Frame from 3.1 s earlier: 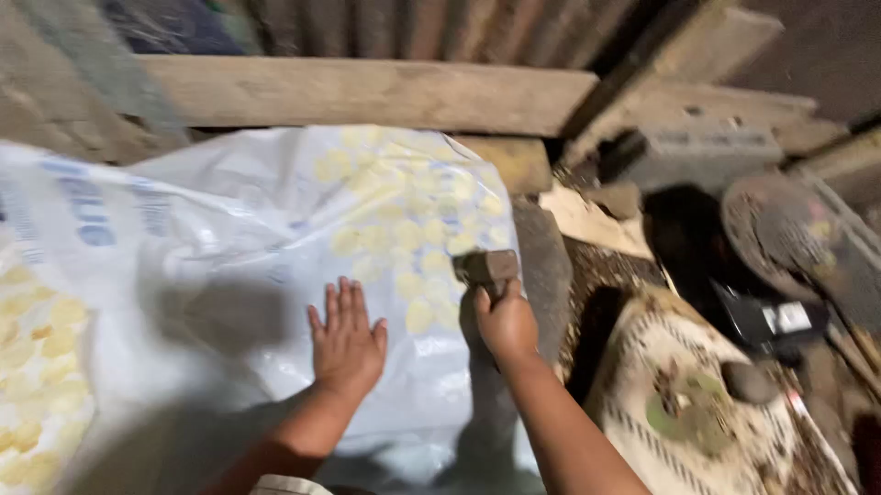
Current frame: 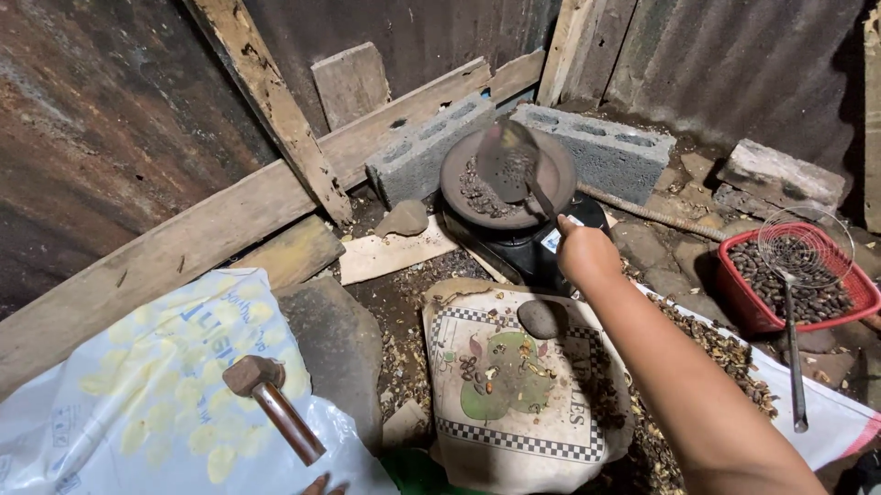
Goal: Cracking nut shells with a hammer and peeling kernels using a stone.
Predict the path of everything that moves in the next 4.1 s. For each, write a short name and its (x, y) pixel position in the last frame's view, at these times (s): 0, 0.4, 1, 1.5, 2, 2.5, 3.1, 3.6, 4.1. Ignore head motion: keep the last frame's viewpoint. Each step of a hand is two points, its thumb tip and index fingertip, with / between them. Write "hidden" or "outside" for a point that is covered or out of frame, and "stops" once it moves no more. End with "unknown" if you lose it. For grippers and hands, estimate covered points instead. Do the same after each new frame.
short hammer with brown handle: (271, 400) (271, 400) (271, 400) (271, 400) (271, 400) (271, 400) (271, 400) (263, 392) (247, 412)
perforated metal spatula with wooden handle: (531, 187) (538, 186) (521, 206) stops
small pale nut kernel: hidden hidden hidden (487, 374) (483, 385) (487, 385) (454, 381) hidden hidden
right hand: (568, 241)/(560, 218) (565, 226)/(567, 212) (489, 367)/(471, 351) (498, 378)/(494, 371) (492, 391)/(490, 393) (500, 385)/(496, 376) (463, 383)/(468, 378) (259, 407)/(281, 373) (247, 428)/(265, 401)

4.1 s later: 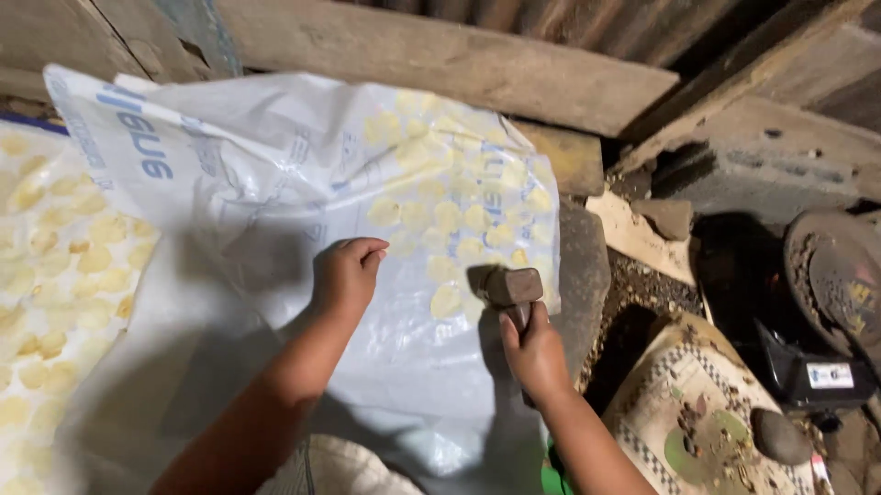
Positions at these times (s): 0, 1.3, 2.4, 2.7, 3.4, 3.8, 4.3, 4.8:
short hammer with brown handle: (518, 305) (459, 279) (522, 316) stops
smooth round stone: (780, 437) (780, 437) (769, 429) (770, 469) (745, 458) (734, 461) (740, 438) (748, 444)
left hand: (383, 253)/(385, 249) (333, 273)/(347, 253) (696, 463)/(723, 455) (729, 462)/(732, 455) (711, 439)/(728, 432) (735, 445)/(737, 433) (711, 437)/(729, 428) (730, 444)/(735, 425)
right hand: (504, 316)/(526, 305) (445, 295)/(468, 292) (773, 452)/(794, 420) (791, 480)/(797, 461) (768, 469)/(782, 451) (751, 479)/(766, 461) (757, 456)/(773, 436) (762, 466)/(779, 445)

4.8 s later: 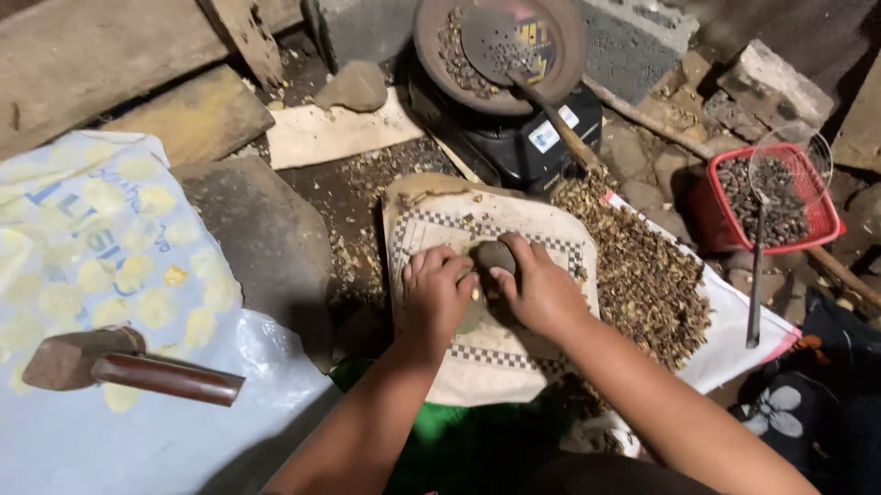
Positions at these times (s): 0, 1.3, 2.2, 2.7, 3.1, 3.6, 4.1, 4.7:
smooth round stone: (497, 258) (493, 259) (480, 269) (474, 261) (466, 266) (483, 264) (473, 244) (443, 252)
left hand: (470, 277)/(464, 258) (442, 279)/(445, 258) (455, 275)/(458, 251) (448, 273)/(452, 260) (437, 277)/(443, 257) (455, 274)/(452, 260) (427, 273)/(427, 262) (438, 283)/(410, 246)
right hand: (493, 280)/(500, 248) (489, 264)/(503, 240) (484, 284)/(485, 249) (478, 278)/(480, 248) (473, 280)/(475, 243) (483, 283)/(486, 253) (473, 266)/(482, 230) (451, 269)/(455, 237)

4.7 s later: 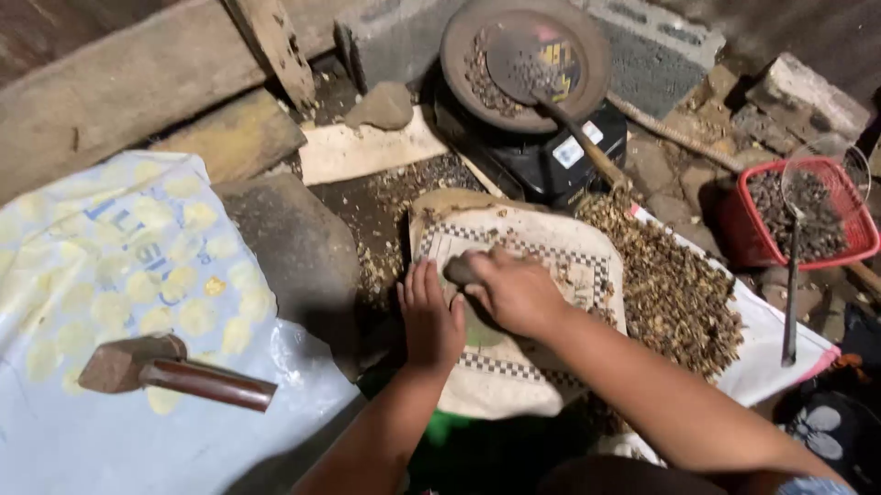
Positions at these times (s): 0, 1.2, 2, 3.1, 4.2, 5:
smooth round stone: (467, 269) (562, 273) (562, 273) (562, 273) (562, 273) hidden
left hand: (462, 300)/(434, 264) (504, 311)/(505, 301) (481, 333)/(467, 347) (459, 291)/(459, 281) (457, 333)/(468, 330) (39, 439)/(56, 431)
right hand: (475, 287)/(478, 255) (532, 325)/(527, 317) (544, 290)/(541, 290) (509, 309)/(506, 308) (483, 376)/(464, 357) (167, 393)/(183, 352)

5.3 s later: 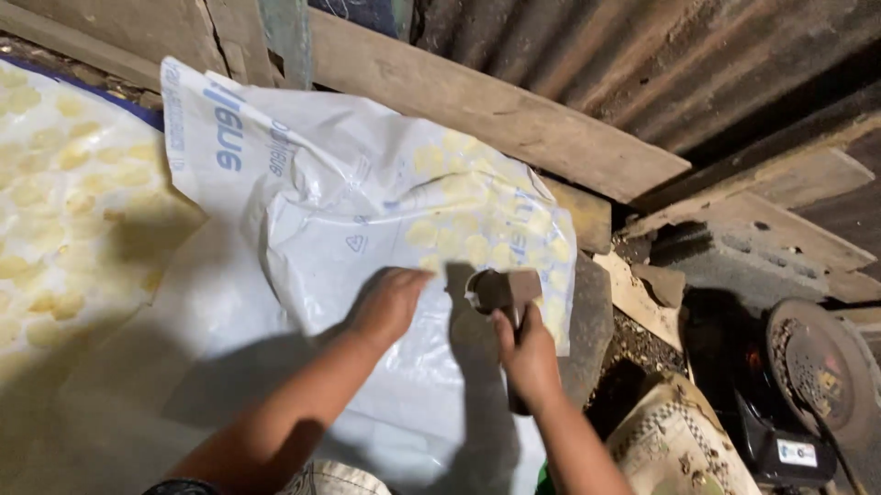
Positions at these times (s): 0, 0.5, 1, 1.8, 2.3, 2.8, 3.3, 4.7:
short hammer with brown handle: (512, 311) (489, 332) (499, 281) (471, 265) (519, 266) (447, 300) (451, 302) (421, 269)
left hand: (419, 285)/(428, 271) (404, 292)/(415, 283) (405, 283)/(408, 268) (384, 285)/(381, 280) (413, 291)/(409, 281) (390, 286)/(389, 281) (387, 291)/(385, 274) (362, 278)/(368, 266)
right hand: (495, 311)/(512, 312) (477, 338)/(497, 334) (481, 294)/(491, 288) (454, 277)/(480, 270) (485, 276)/(501, 269) (438, 310)/(464, 302) (440, 308)/(464, 300) (414, 276)/(437, 270)

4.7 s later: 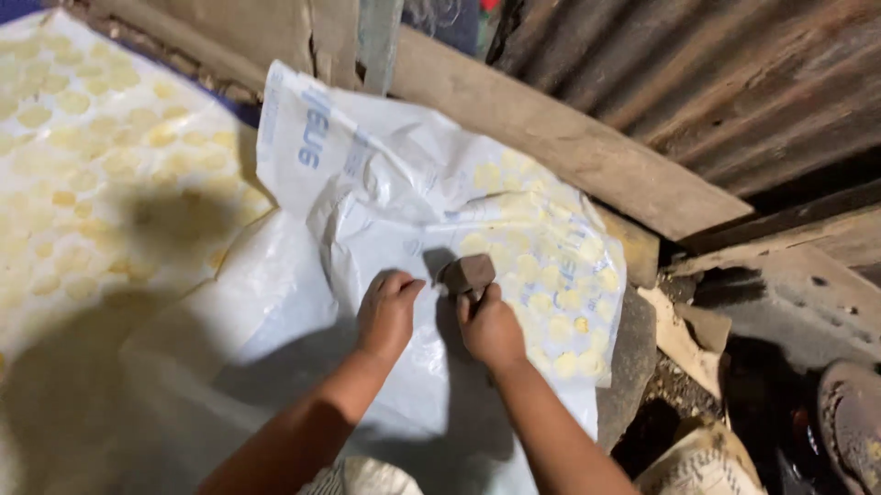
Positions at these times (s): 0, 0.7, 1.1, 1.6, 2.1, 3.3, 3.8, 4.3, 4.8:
short hammer with brown handle: (474, 289) (473, 296) (472, 282) (500, 319) (545, 400) (502, 333) (503, 337) (493, 332) (508, 306)
left hand: (416, 291)/(423, 280) (423, 298)/(419, 271) (436, 314)/(419, 271) (441, 301)/(422, 263) (447, 311)/(459, 303) (446, 314)/(446, 307) (449, 316)/(445, 302) (436, 321)/(440, 311) (441, 303)/(440, 298)
right hand: (465, 294)/(486, 290) (466, 298)/(489, 290) (467, 279)/(490, 276) (487, 331)/(510, 332) (534, 407)/(560, 401) (500, 339)/(525, 332) (505, 353)/(527, 357) (494, 332)/(521, 327) (501, 320)/(521, 314)

